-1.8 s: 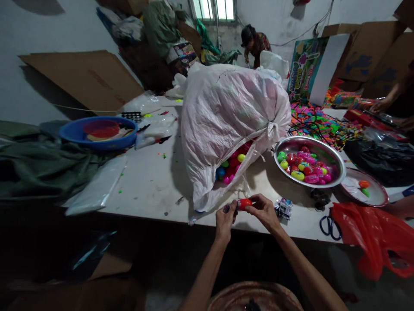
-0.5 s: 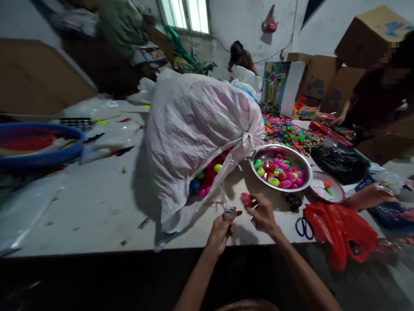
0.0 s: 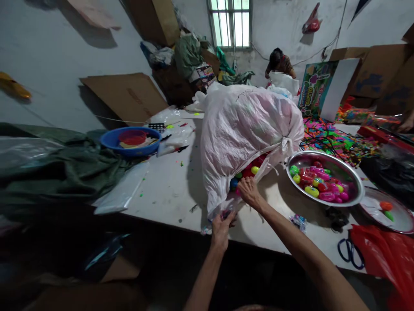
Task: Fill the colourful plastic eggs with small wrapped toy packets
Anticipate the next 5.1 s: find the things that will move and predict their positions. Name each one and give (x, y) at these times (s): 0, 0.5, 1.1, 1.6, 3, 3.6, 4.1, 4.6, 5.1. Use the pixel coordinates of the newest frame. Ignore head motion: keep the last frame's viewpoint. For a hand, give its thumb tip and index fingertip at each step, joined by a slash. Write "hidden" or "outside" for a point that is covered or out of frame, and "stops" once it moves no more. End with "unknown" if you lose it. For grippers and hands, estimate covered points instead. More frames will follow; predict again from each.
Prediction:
pink plastic egg: hidden hidden (248, 215) (251, 216) (266, 210) (307, 179) hidden hidden hidden
blue plastic egg: (234, 183) (234, 183) (234, 183) (234, 183) (234, 183) (234, 183) (241, 195) (249, 209) (256, 217)
bunch of small printed packets: (226, 215) (225, 222) (230, 219) (239, 223) (259, 217) (247, 226) (225, 223) (239, 218) (249, 221)
left hand: (236, 211)/(232, 212) (230, 218)/(229, 215) (235, 211)/(233, 221) (239, 209)/(240, 218) (269, 215)/(263, 216) (251, 214)/(251, 213) (232, 213)/(230, 214) (249, 218)/(242, 212) (256, 222)/(249, 205)
right hand: (243, 189)/(238, 189) (247, 191)/(243, 188) (253, 213)/(251, 211) (257, 216)/(253, 211) (268, 219)/(271, 212) (300, 186)/(307, 170) (234, 192)/(229, 187) (253, 211)/(252, 207) (260, 216)/(259, 213)

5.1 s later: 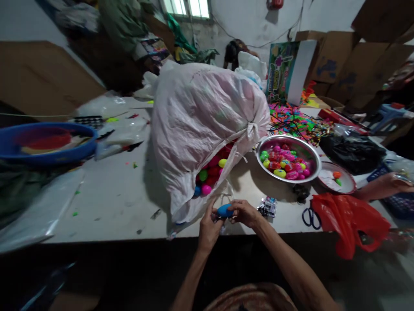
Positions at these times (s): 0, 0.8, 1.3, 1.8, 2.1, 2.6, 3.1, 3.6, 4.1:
blue plastic egg: (224, 212) (236, 205) (235, 212) (234, 209) (234, 209) (235, 206) (243, 198) (296, 154) (296, 154)
bunch of small printed packets: (219, 217) (224, 217) (222, 217) (224, 217) (222, 218) (230, 221) (233, 224) (207, 223) (192, 233)
left hand: (226, 217)/(218, 200) (229, 212)/(226, 219) (221, 206)/(223, 217) (222, 205)/(225, 216) (229, 207)/(229, 203) (234, 206)/(232, 207) (238, 206)/(238, 205) (207, 215)/(207, 215) (198, 225)/(197, 216)
right hand: (229, 209)/(230, 207) (240, 206)/(239, 203) (236, 218)/(238, 209) (236, 214)/(238, 207) (237, 216)/(238, 209) (237, 214)/(240, 203) (249, 202)/(249, 191) (218, 185)/(215, 181) (207, 200)/(209, 197)

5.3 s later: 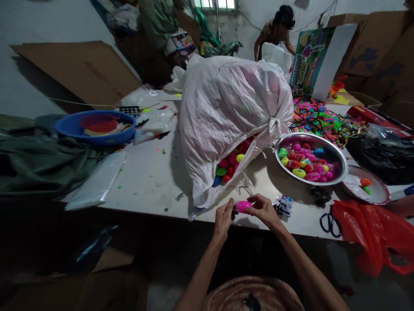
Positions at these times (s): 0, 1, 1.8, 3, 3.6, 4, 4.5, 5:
pink plastic egg: hidden (208, 191) (208, 191) (207, 194) (234, 206) (244, 205) (248, 202) (248, 203)
bunch of small printed packets: hidden hidden (285, 201) (203, 216) (220, 214) (231, 213) (228, 210) (235, 208)
left hand: (233, 200)/(237, 210) (253, 210)/(254, 205) (286, 203)/(283, 199) (211, 208)/(210, 206) (225, 208)/(224, 209) (236, 207)/(235, 206) (234, 202)/(233, 210) (242, 200)/(242, 200)
right hand: (245, 210)/(246, 202) (252, 215)/(250, 200) (294, 198)/(294, 192) (213, 196)/(211, 194) (235, 205)/(234, 202) (245, 206)/(245, 202) (251, 203)/(252, 197) (253, 206)/(252, 199)

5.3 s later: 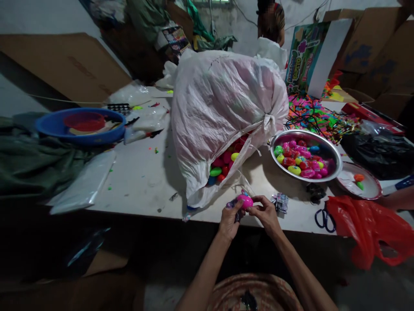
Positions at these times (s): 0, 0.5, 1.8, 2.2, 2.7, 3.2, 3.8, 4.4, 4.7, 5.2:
pink plastic egg: (245, 202) (250, 211) (252, 208) (251, 210) (252, 210) (263, 191) hidden hidden hidden hidden
green plastic egg: hidden hidden hidden hidden hidden hidden hidden (230, 202) (241, 197) (240, 203)
bunch of small printed packets: (234, 209) (239, 213) (242, 216) (241, 218) (241, 218) (240, 217) (207, 212) (222, 211) (227, 212) (217, 208)
left hand: (243, 201)/(242, 201) (250, 208)/(249, 205) (248, 198)/(254, 202) (247, 199)/(251, 203) (246, 202)/(245, 209) (241, 199)/(245, 205) (215, 204)/(211, 206) (227, 197)/(226, 198) (233, 199)/(232, 200) (223, 201)/(221, 207)
right hand: (248, 208)/(250, 199) (248, 225)/(244, 190) (250, 219)/(252, 186) (250, 220)/(250, 185) (251, 223)/(248, 184) (264, 195)/(263, 171) (215, 174)/(209, 173) (232, 205)/(232, 199) (238, 200)/(241, 196) (239, 208)/(241, 199)

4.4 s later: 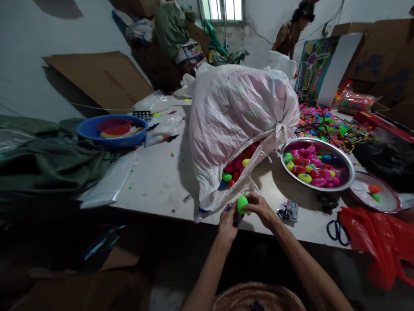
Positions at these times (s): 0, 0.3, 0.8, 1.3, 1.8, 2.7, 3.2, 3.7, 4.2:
green plastic egg: (243, 205) (251, 201) (251, 207) (245, 208) (247, 204) (295, 171) (320, 155) stops
green plastic egg: (227, 177) (227, 177) (227, 177) (227, 177) (227, 177) (227, 177) (235, 186) (245, 197) (250, 198)
bunch of small printed packets: (234, 213) (238, 215) (229, 211) (234, 216) (240, 215) (226, 214) (217, 216) (224, 208) (235, 206)
left hand: (238, 200)/(237, 202) (244, 203)/(243, 204) (235, 204)/(232, 210) (243, 205)/(241, 208) (249, 205)/(247, 205) (232, 205)/(231, 202) (225, 205)/(221, 208) (234, 205)/(231, 204) (244, 201)/(242, 203)
right hand: (244, 208)/(244, 202) (250, 204)/(252, 200) (251, 212)/(253, 203) (249, 215)/(249, 202) (250, 212)/(253, 197) (294, 161)/(304, 151) (228, 178)/(224, 175) (247, 199)/(247, 197) (253, 201)/(255, 198)

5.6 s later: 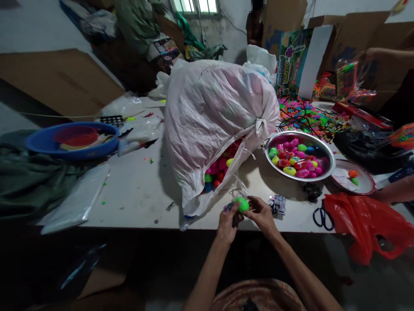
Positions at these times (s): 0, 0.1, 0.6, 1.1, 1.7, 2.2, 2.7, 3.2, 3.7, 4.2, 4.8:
green plastic egg: (242, 204) (241, 204) (243, 201) (247, 211) (250, 208) (251, 208) (252, 212) (251, 210) (252, 210) (251, 211) (288, 164)
bunch of small printed packets: (231, 212) (231, 211) (235, 213) (239, 220) (240, 221) (242, 222) (244, 223) (243, 226) (244, 228) (243, 227) (236, 221)
left hand: (239, 204)/(239, 203) (240, 204)/(239, 203) (241, 203)/(240, 205) (243, 204)/(246, 205) (246, 209)/(246, 209) (247, 206)/(247, 210) (247, 205)/(248, 206) (247, 209)/(246, 213) (248, 207)/(250, 211) (248, 209)/(246, 213) (238, 209)/(241, 207)
right hand: (244, 213)/(247, 198) (243, 214)/(248, 196) (245, 210)/(248, 193) (249, 222)/(246, 187) (249, 219)/(248, 190) (250, 220)/(249, 189) (254, 225)/(247, 192) (253, 220)/(248, 190) (254, 222)/(249, 190) (254, 222)/(247, 189) (285, 169)/(287, 154)

